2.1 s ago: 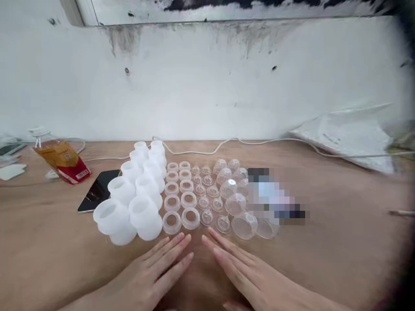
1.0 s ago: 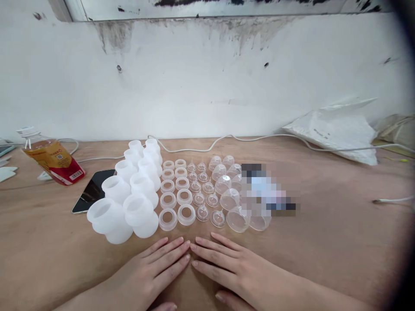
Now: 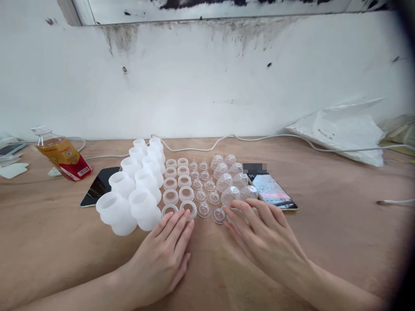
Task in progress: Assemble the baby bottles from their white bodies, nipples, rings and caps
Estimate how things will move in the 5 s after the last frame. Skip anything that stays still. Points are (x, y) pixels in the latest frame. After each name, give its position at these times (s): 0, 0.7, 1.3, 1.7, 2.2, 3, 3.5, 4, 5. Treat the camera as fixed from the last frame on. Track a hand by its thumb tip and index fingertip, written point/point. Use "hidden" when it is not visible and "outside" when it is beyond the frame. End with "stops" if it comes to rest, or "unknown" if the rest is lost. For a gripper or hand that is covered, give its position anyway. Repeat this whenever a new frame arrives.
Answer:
translucent screw ring: (188, 209) (197, 236) (198, 234) (195, 235) (195, 236) (201, 238) (203, 236) (204, 237) (201, 225)
clear silicone nipple: (219, 214) (216, 230) (217, 232) (215, 234) (208, 232) (202, 235) (202, 232) (204, 227) (199, 220)
left hand: (190, 251)/(196, 224) (196, 245)/(200, 232) (191, 246)/(200, 218) (198, 248)/(199, 225) (199, 252)/(198, 229) (199, 251)/(197, 236) (195, 241)/(199, 237) (193, 240)/(200, 235) (202, 232)/(191, 233)
right hand: (234, 219)/(227, 214) (231, 236)/(215, 234) (227, 241)/(216, 223) (222, 242)/(216, 226) (216, 238)/(209, 223) (209, 233)/(203, 228) (213, 237)/(205, 234) (215, 236)/(207, 230) (212, 224)/(206, 218)

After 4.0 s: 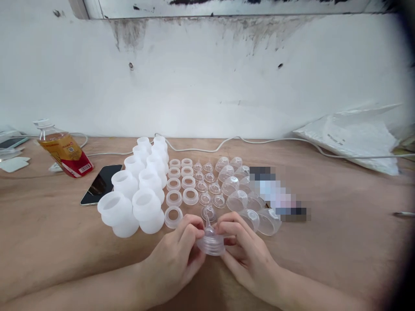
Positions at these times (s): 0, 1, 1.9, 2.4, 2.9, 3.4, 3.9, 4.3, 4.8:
translucent screw ring: (211, 244) (207, 231) (214, 247) (208, 244) (210, 252) (215, 258) (211, 255) (218, 252) (216, 235)
clear silicone nipple: (210, 233) (205, 226) (213, 248) (207, 237) (210, 241) (213, 247) (208, 243) (211, 240) (216, 242)
left hand: (198, 246)/(207, 242) (210, 239)/(198, 239) (207, 243)/(207, 247) (196, 247)/(200, 246) (191, 243)/(199, 254) (213, 237)/(216, 240) (207, 231)/(210, 241) (217, 251)/(205, 220) (213, 238)/(208, 244)
right hand: (223, 244)/(216, 238) (220, 230)/(214, 224) (216, 245)/(212, 247) (217, 252)/(209, 241) (220, 247)/(213, 250) (225, 246)/(216, 247) (221, 249)/(213, 247) (220, 253)/(220, 247) (217, 237)/(220, 233)

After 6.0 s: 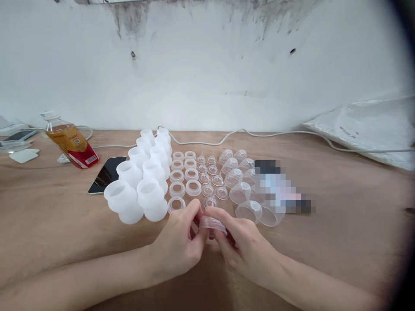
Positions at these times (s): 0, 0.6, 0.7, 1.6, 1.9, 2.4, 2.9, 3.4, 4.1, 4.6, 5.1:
translucent screw ring: (212, 225) (212, 232) (212, 230) (216, 235) (218, 241) (209, 232) (215, 225) (241, 190) (234, 178) (245, 187) (245, 188)
clear silicone nipple: (211, 231) (210, 223) (211, 218) (209, 222) (214, 223) (217, 225) (224, 218) (249, 183) (243, 172) (257, 178) (256, 180)
white baby bottle body: (152, 200) (152, 200) (152, 200) (152, 200) (152, 200) (151, 200) (171, 255) (195, 215) (205, 198) (198, 223) (198, 218)
left hand: (206, 224)/(201, 229) (201, 228)/(201, 235) (202, 229)/(202, 232) (202, 236)/(205, 247) (206, 236)/(206, 238) (152, 198)/(142, 171) (165, 261)/(166, 228) (203, 233)/(201, 188) (217, 213)/(218, 183) (213, 200)/(228, 214) (226, 211)/(233, 219)
right hand: (217, 231)/(201, 220) (220, 233)/(203, 219) (220, 231)/(211, 212) (220, 232)/(218, 229) (224, 264)/(200, 218) (210, 251)/(202, 220) (216, 244)/(211, 213) (245, 192)/(233, 179) (234, 190)/(223, 167) (249, 209)/(232, 171) (251, 212)/(231, 173)

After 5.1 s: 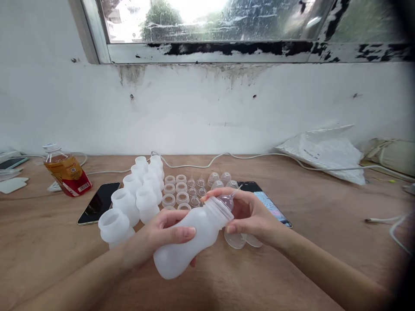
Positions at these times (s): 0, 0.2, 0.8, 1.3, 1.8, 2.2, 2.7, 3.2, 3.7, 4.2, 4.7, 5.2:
translucent screw ring: (219, 211) (217, 207) (210, 210) (210, 209) (207, 207) (208, 213) (215, 222) (208, 215) (220, 227) (210, 223) (195, 226) (195, 220)
clear silicone nipple: (226, 203) (223, 198) (218, 205) (218, 201) (213, 198) (216, 206) (222, 214) (217, 208) (228, 217) (221, 218) (203, 216) (202, 210)
white baby bottle body: (186, 241) (185, 239) (188, 228) (190, 228) (186, 239) (191, 231) (195, 239) (189, 232) (192, 260) (192, 241) (173, 256) (173, 252)
clear dome cap: (254, 238) (254, 238) (254, 238) (254, 238) (254, 238) (254, 238) (254, 238) (254, 238) (254, 238) (254, 238) (255, 233) (280, 217)
left hand: (202, 231)/(212, 239) (193, 219)/(209, 234) (202, 237)/(198, 215) (205, 244)/(204, 198) (200, 230)/(198, 199) (203, 245)/(202, 204) (207, 252)/(198, 211) (202, 241)/(195, 222) (205, 247)/(204, 238) (199, 250)/(198, 219) (186, 256)/(184, 226) (181, 248)/(178, 231)
right hand: (224, 231)/(209, 198) (220, 222)/(206, 193) (203, 217)/(205, 203) (212, 214)/(212, 213) (217, 212)/(200, 189) (208, 220)/(213, 209) (210, 214)/(225, 220) (210, 229)/(217, 218) (221, 253)/(212, 222) (200, 227)/(212, 224) (259, 235)/(256, 219) (285, 212)/(277, 199)

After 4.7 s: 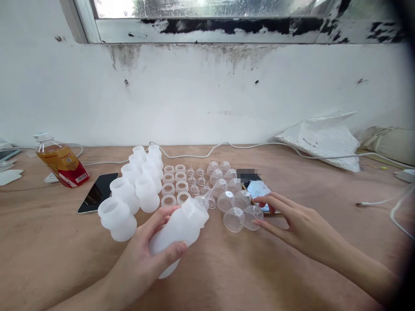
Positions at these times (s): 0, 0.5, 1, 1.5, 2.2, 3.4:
translucent screw ring: (196, 212) (195, 207) (184, 198) (194, 210) (197, 211) (203, 224)
clear silicone nipple: (204, 202) (202, 197) (190, 188) (201, 202) (206, 203) (211, 215)
white baby bottle body: (174, 240) (174, 237) (165, 229) (169, 237) (171, 237) (174, 249)
clear dome cap: (254, 218) (279, 202) (214, 182) (208, 196) (205, 202) (213, 214)
left hand: (188, 240)/(184, 212) (182, 233)/(178, 218) (169, 217)/(174, 210) (177, 225)/(182, 218) (178, 228)/(178, 216) (182, 245)/(186, 229)
right hand: (257, 220)/(255, 205) (285, 197)/(276, 185) (227, 180)/(221, 174) (219, 194)/(215, 181) (214, 201)/(208, 190) (221, 226)/(206, 203)

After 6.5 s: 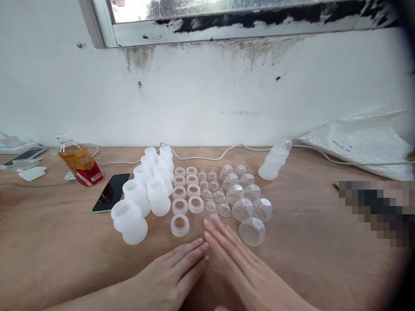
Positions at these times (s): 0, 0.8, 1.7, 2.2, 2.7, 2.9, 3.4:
right hand: (212, 298)/(201, 238) outside/(206, 254) unknown

